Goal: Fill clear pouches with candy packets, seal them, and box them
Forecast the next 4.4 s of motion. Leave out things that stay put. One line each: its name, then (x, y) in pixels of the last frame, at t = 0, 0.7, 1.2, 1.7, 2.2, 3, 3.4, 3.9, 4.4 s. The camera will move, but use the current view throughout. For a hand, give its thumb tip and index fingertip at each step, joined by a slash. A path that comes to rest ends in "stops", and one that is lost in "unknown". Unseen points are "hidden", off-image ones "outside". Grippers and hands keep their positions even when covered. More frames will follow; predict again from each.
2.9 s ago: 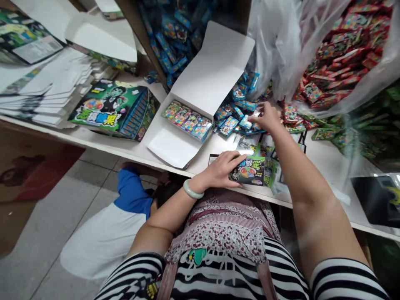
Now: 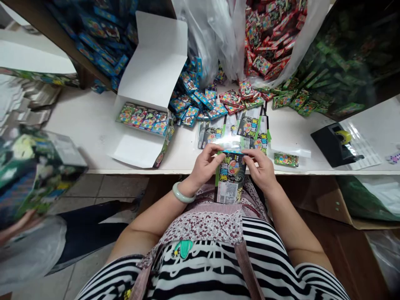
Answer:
left hand: (226, 157)/(224, 151) (229, 145)/(226, 147) (228, 159)/(227, 156) (228, 159)/(227, 153) (225, 150)/(224, 148) (227, 149)/(224, 147) (235, 152)/(230, 150) (232, 147)/(230, 152) (237, 155)/(232, 148)
right hand: (245, 158)/(241, 154) (236, 150)/(243, 150) (240, 157)/(243, 158) (238, 160)/(241, 160) (291, 154)/(292, 146) (292, 137)/(289, 138) (297, 129)/(298, 134) (230, 148)/(239, 150) (232, 152)/(237, 147)

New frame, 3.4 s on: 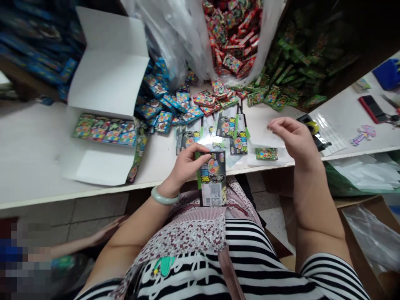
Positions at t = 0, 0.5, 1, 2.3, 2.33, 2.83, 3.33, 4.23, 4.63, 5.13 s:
clear pouch with black and green printed card: (213, 176) (216, 176) (217, 177) (191, 145) stops
candy display box with white-lined lid: (106, 134) (106, 134) (106, 134) (116, 137) (116, 136) (108, 135) (108, 146) (88, 159) (92, 162) (93, 161)
left hand: (211, 156)/(207, 154) (205, 151)/(206, 156) (213, 159)/(207, 152) (99, 131)/(93, 113) (88, 123)/(81, 108) (68, 97)/(67, 93) (31, 100)/(44, 106) (5, 104)/outside (47, 152)/(30, 144) (95, 180)/(99, 154)
right hand: (267, 126)/(269, 130) (204, 153)/(215, 153) (207, 157)/(212, 151) (180, 157)/(187, 156) (175, 156)/(181, 154) (124, 133)/(136, 115) (118, 118)/(125, 119) (108, 127)/(99, 123) (156, 148)/(154, 148) (102, 153)/(98, 156)

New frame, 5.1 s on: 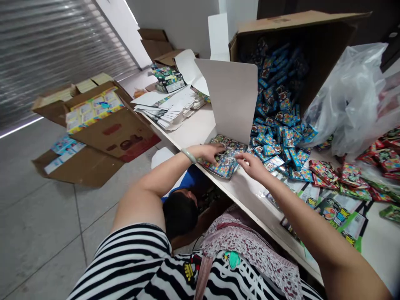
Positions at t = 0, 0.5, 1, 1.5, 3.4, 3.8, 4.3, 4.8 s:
candy display box with white-lined lid: (224, 157) (222, 158) (224, 155) (225, 156) (227, 151) (232, 142) (227, 143) (238, 145)
left hand: (215, 166)/(225, 152) (215, 165)/(227, 156) (215, 165)/(219, 158) (214, 169)/(225, 153) (236, 151)/(236, 135) (241, 110)/(236, 99) (222, 110)/(225, 116) unknown
right hand: (236, 161)/(232, 159) (226, 154)/(232, 143) (223, 167)/(221, 158) (240, 157)/(242, 146) (281, 185)/(281, 181) (302, 199)/(300, 197) (256, 152)/(259, 145) (259, 128)/(255, 129)

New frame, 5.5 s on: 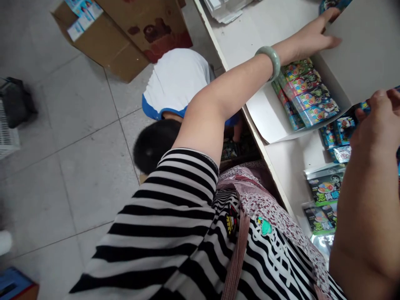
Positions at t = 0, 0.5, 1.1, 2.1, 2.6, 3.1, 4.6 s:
clear pouch with black and green printed card: (326, 187) (326, 187) (326, 187) (326, 187) (323, 189) (327, 195) (319, 195)
left hand: (333, 25)/(343, 28) (332, 6)/(298, 73) (272, 73)/(278, 84) (310, 190)/(316, 186) (299, 202)/(314, 196) (299, 196)/(315, 195) (334, 199)/(330, 186)
right hand: (365, 98)/outside (364, 115)/(398, 100) (340, 146)/(345, 138) (355, 219)/(355, 215) unknown

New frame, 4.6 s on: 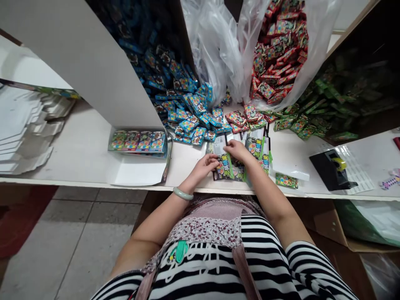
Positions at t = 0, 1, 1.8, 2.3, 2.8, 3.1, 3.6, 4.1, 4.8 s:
clear pouch with black and green printed card: (222, 165) (215, 173) (222, 157) (223, 171) (228, 182) (228, 185) (226, 184) (226, 185) (226, 188)
left hand: (219, 162)/(216, 157) (217, 161)/(220, 160) (217, 153)/(217, 153) (217, 152)/(212, 140) (218, 156)/(223, 157) (222, 158)/(224, 159) (219, 160)/(217, 160) (224, 159)/(219, 161) (223, 166)/(222, 163)
right hand: (223, 148)/(226, 147) (228, 162)/(233, 162) (226, 157)/(227, 151) (231, 177)/(234, 173) (239, 166)/(238, 157) (240, 161)/(243, 164) (232, 162)/(237, 162) (231, 159)/(234, 160) (235, 166)/(232, 167)

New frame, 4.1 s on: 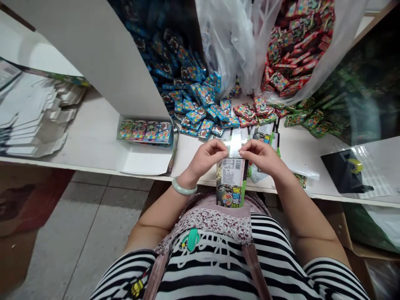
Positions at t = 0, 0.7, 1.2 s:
right hand: (238, 154)/(241, 155) (241, 161)/(238, 162) (298, 171)/(296, 167)

